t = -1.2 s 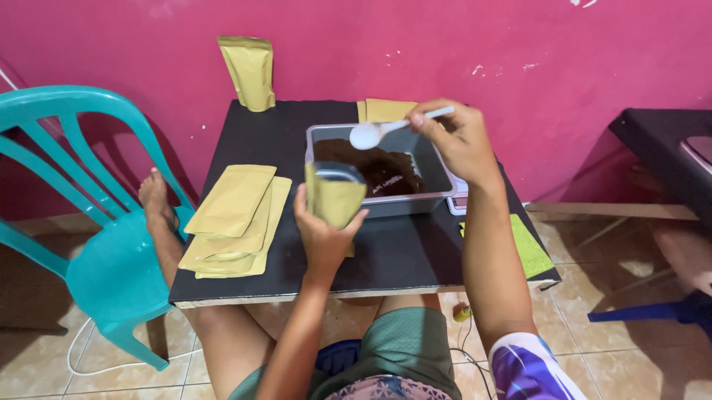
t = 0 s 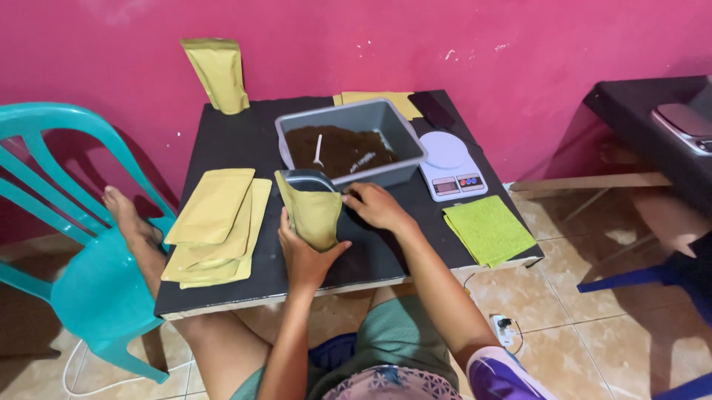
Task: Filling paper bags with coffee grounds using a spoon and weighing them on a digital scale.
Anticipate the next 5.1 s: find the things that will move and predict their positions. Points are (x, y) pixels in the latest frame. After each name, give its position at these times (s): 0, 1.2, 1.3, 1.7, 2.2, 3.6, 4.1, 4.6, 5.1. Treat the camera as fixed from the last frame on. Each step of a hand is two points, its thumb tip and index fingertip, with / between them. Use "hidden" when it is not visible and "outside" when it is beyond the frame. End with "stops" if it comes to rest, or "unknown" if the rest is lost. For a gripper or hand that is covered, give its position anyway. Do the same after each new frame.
open yellow paper pouch: (311, 210) (363, 205) (357, 205) (375, 194) (405, 188) (457, 110) stops
left hand: (350, 245)/(285, 208) (337, 238)/(336, 224) stops
right hand: (347, 200)/(345, 198) (377, 228)/(375, 215) (379, 221)/(374, 216) (396, 212)/(390, 214) (435, 189)/(427, 189) (511, 156)/(509, 155) (504, 159)/(501, 157) (501, 159)/(498, 157) (495, 152)/(494, 148)

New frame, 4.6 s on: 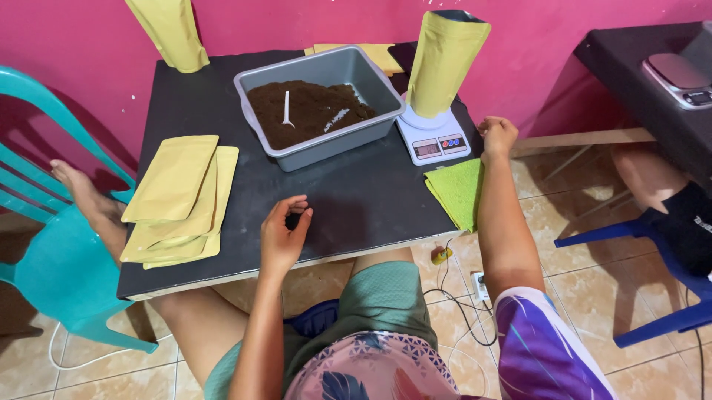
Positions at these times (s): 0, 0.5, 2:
open yellow paper pouch: (444, 63) (444, 63) (348, 165)
left hand: (310, 211)/(306, 199) (312, 212)/(308, 200) (320, 222)/(311, 204)
right hand: (490, 118)/(488, 116) (485, 111)/(484, 107) (358, 208)/(355, 191)

